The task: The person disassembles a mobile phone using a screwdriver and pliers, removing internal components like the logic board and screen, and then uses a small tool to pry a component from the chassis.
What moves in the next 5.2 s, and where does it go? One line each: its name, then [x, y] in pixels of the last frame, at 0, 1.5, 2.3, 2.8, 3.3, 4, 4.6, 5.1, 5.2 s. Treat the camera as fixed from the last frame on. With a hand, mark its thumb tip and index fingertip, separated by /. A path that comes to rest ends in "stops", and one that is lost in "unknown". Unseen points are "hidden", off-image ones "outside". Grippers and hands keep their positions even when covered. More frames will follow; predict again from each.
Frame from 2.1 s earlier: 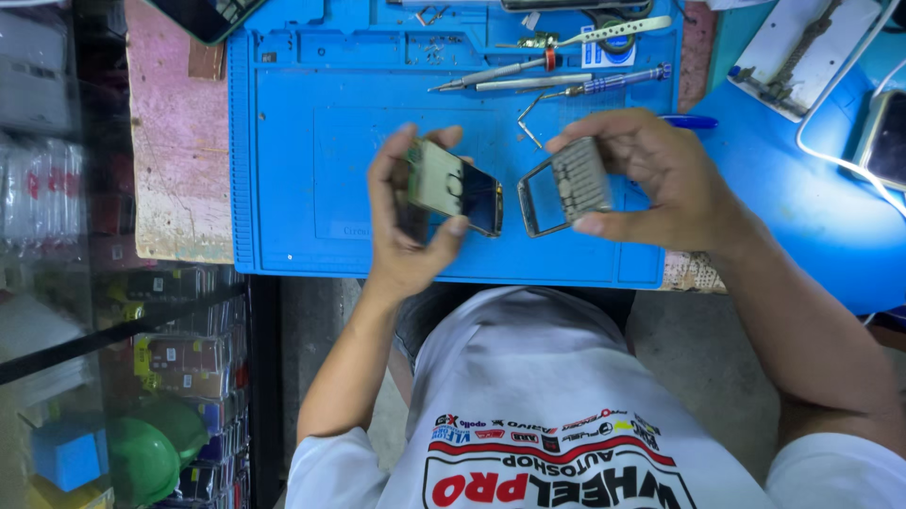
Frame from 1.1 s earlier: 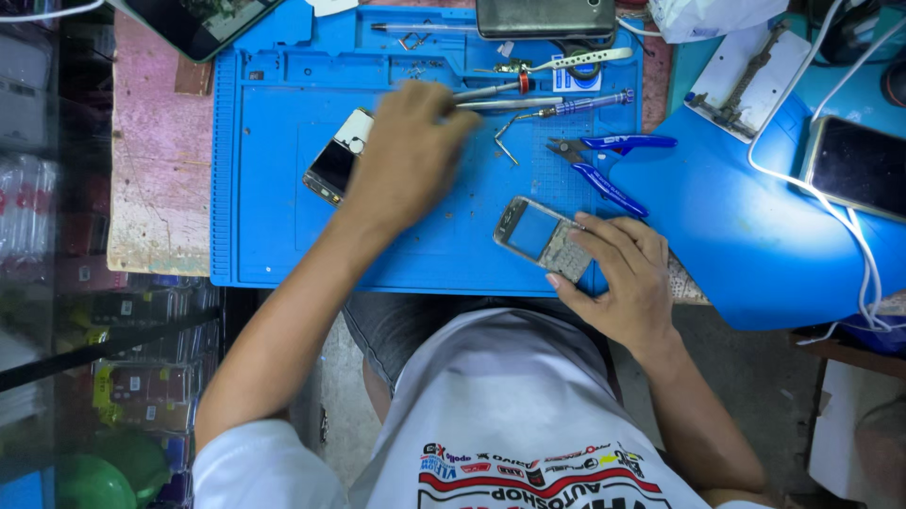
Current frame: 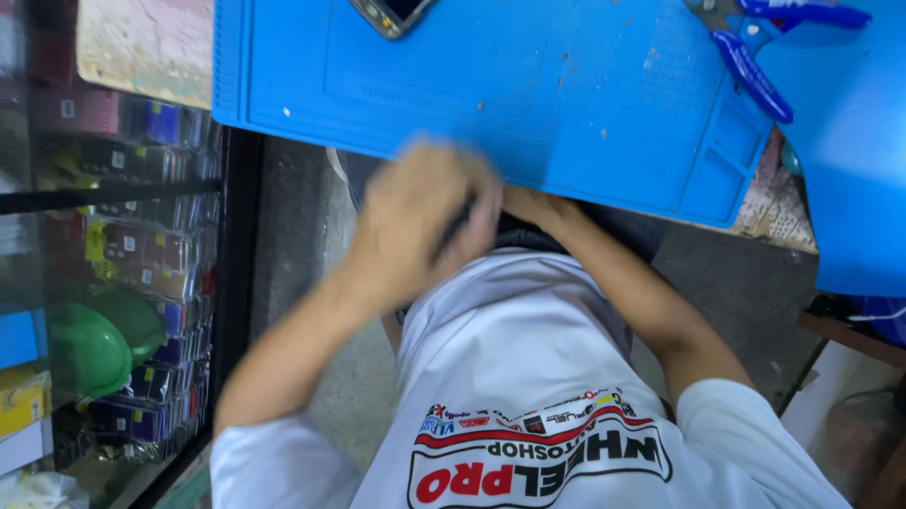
phone body with screen and logic board: [392, 13] outside outside outside outside outside outside outside outside
left hand: [478, 209]/[477, 202] outside outside outside outside outside outside outside outside
right hand: [477, 189]/[484, 143] outside outside outside outside outside outside outside outside

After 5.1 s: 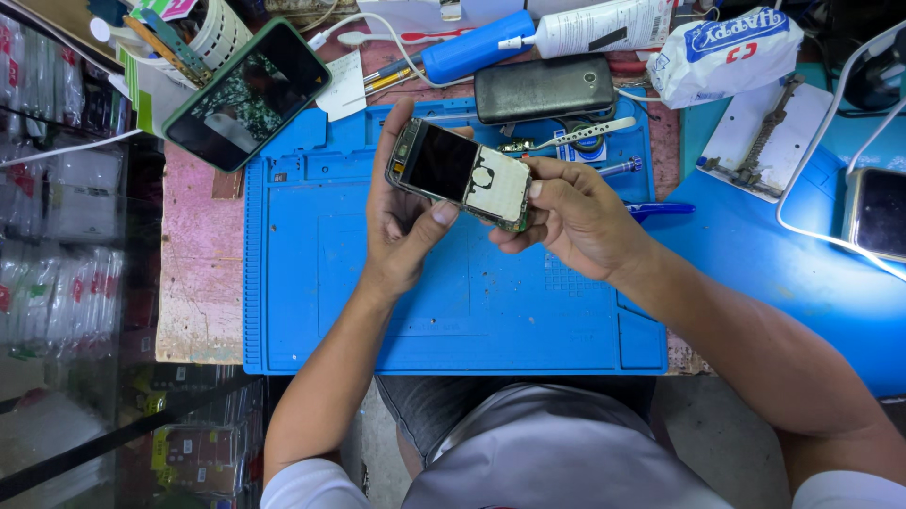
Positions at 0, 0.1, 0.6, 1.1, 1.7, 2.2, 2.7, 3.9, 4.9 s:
phone body with screen and logic board: [462, 173] [461, 173] [461, 165] [465, 171] [463, 184] [465, 187] [466, 176] [496, 181] [562, 233]
left hand: [458, 208]/[404, 110] [456, 209]/[402, 100] [507, 216]/[420, 121] [509, 224]/[429, 127] [487, 204]/[434, 154] [493, 213]/[428, 145] [491, 204]/[435, 132] [514, 214]/[474, 140] [579, 254]/[524, 195]
right hand: [536, 184]/[497, 173] [536, 185]/[496, 168] [504, 212]/[499, 171] [511, 213]/[505, 187] [510, 223]/[491, 195] [509, 224]/[500, 207] [506, 212]/[490, 185] [530, 223]/[503, 170] [502, 264]/[501, 210]

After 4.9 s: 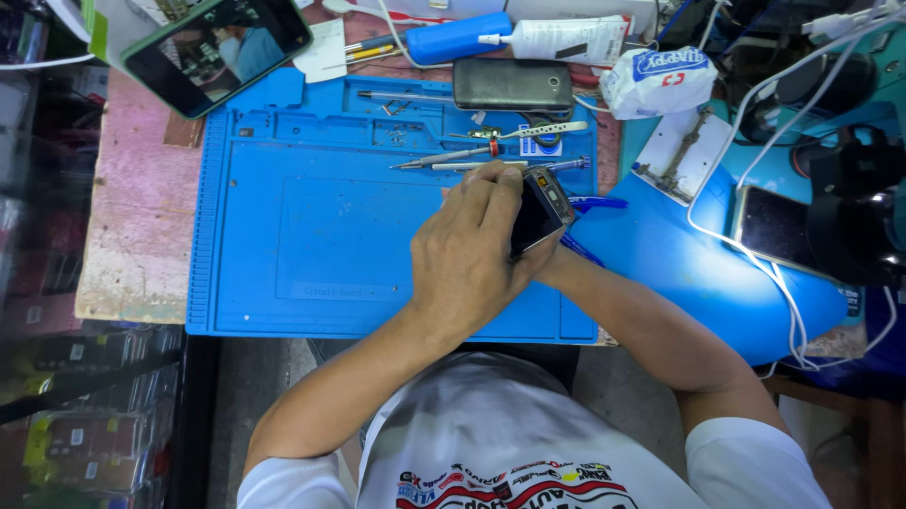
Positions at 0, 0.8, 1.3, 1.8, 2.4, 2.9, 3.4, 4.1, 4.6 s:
phone body with screen and logic board: [535, 212] [422, 268] [427, 266] [434, 273] [428, 271] [424, 272] [426, 270] stops
blue precision screwdriver: [563, 165] [563, 165] [518, 172] [516, 176] [453, 197] [432, 212] [410, 198] [465, 249] [461, 258]
small metal screwdriver bit: hidden hidden [497, 190] [494, 195] hidden hidden hidden [457, 278] [454, 281]
left hand: [555, 232]/[514, 169] [444, 298]/[419, 244] [449, 301]/[425, 248] [450, 311]/[428, 262] [450, 312]/[425, 259] [448, 312]/[421, 270] stops
right hand: [468, 240]/[472, 186] [536, 164]/[534, 150] [552, 187]/[556, 175] [553, 196]/[555, 181] [472, 232]/[490, 213] [451, 246]/[471, 223] [438, 233]/[426, 197] [483, 283]/[504, 273] [483, 296]/[499, 285]

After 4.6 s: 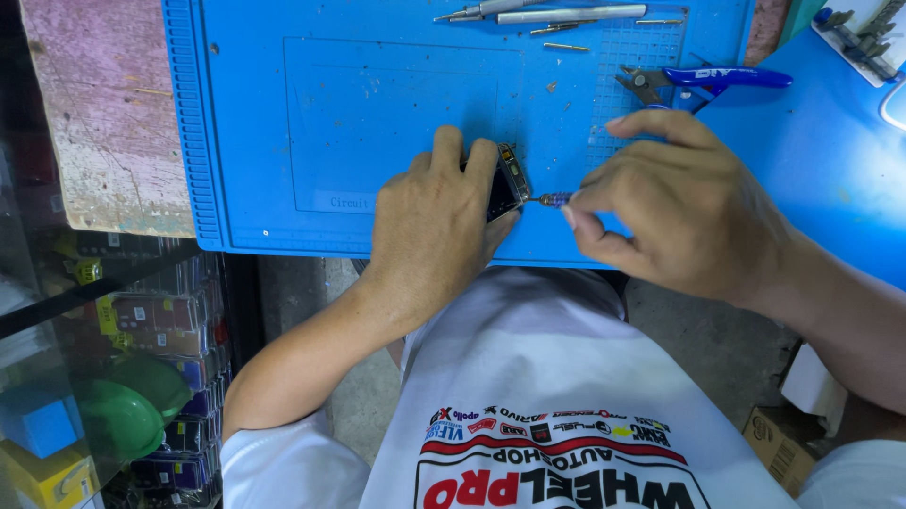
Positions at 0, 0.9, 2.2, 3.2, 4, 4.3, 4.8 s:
phone body with screen and logic board: [501, 185] [503, 183] [465, 172] stops
blue precision screwdriver: [566, 199] [589, 213] [648, 209] [660, 185] [653, 189] [649, 188] [645, 188]
small metal screwdriver bit: [531, 199] [535, 201] [565, 198] hidden outside stops
left hand: [514, 223]/[479, 167] [515, 220]/[484, 156] [600, 235]/[593, 149] [534, 3]/outside [554, 14]/outside [563, 30]/[561, 8] [549, 51]/[544, 38]
right hand: [571, 222]/[602, 214] [590, 225]/[609, 209] [687, 208]/[657, 202] [656, 192]/[665, 164] [646, 193]/[657, 164] [641, 188]/[653, 160] [634, 192]/[648, 165]

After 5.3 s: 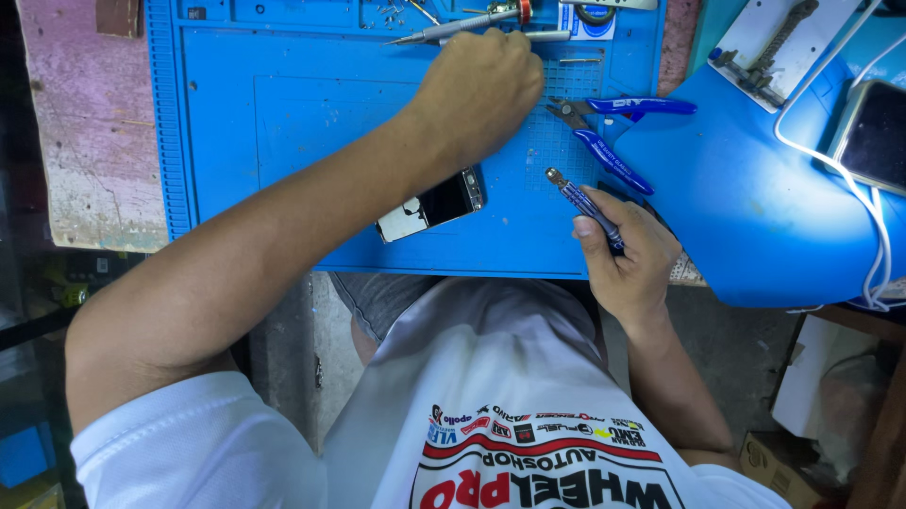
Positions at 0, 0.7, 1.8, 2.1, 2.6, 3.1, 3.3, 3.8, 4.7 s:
phone body with screen and logic board: [432, 205] [432, 205] [432, 205] [432, 205] [432, 205] [432, 205] [439, 196] [445, 196] [452, 201]
blue precision screwdriver: [586, 209] [508, 292] [519, 285] [523, 280] [539, 273] [619, 211] [575, 152] [510, 136] [460, 144]
small metal screwdriver bit: hidden [436, 276] [466, 269] [474, 263] [468, 257] [541, 188] [532, 174] [457, 157] [446, 166]
left hand: [515, 88]/[508, 81] [411, 271]/[410, 264] [439, 266]/[432, 254] [491, 286]/[473, 246] [492, 269]/[487, 257] [459, 254]/[397, 165] [448, 244]/[414, 159] [453, 237]/[420, 167] [452, 237]/[423, 180]
right hand: [575, 216]/[587, 190] [506, 301]/[508, 272] [528, 291]/[526, 272] [538, 290]/[541, 269] [548, 293]/[563, 269] [647, 210]/[667, 210] [565, 151]/[603, 120] [481, 144]/[523, 114] [449, 150]/[476, 133]

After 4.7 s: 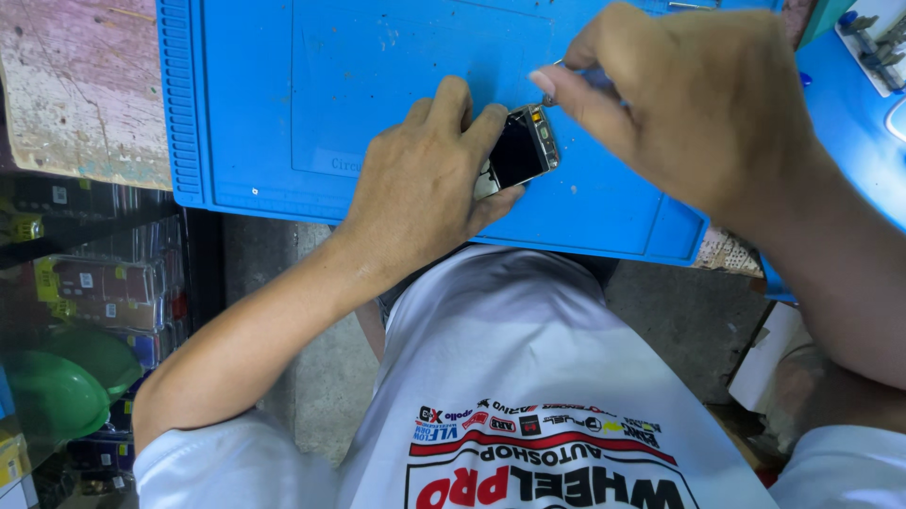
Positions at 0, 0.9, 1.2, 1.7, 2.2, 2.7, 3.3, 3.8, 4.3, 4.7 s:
phone body with screen and logic board: [511, 153] [514, 155] [519, 147] [532, 131] [509, 123] [505, 132] [505, 124] [500, 116] [500, 118] [507, 118]
blue precision screwdriver: [569, 79] [575, 82] [599, 63] [616, 37] [576, 51] [570, 52] [597, 68] [628, 125] [612, 130] [583, 132]
small metal screwdriver bit: [539, 106] [540, 107] [554, 98] [554, 86] [540, 73] [543, 80] [550, 73] [578, 126] [568, 131] [557, 129]
left hand: [512, 195]/[493, 121] [518, 197]/[498, 127] [514, 197]/[497, 124] [526, 181]/[510, 98] [515, 173]/[496, 92] [518, 174]/[495, 93] [511, 171]/[497, 79] [514, 163]/[493, 70] stops
right hand: [552, 84]/[595, 66] [571, 68]/[585, 45] [589, 77]/[620, 28] [581, 13]/outside [595, 39]/outside [559, 47]/outside [604, 93]/[630, 79] [621, 144]/[667, 126] [606, 142]/[649, 133] [586, 163]/[623, 155]

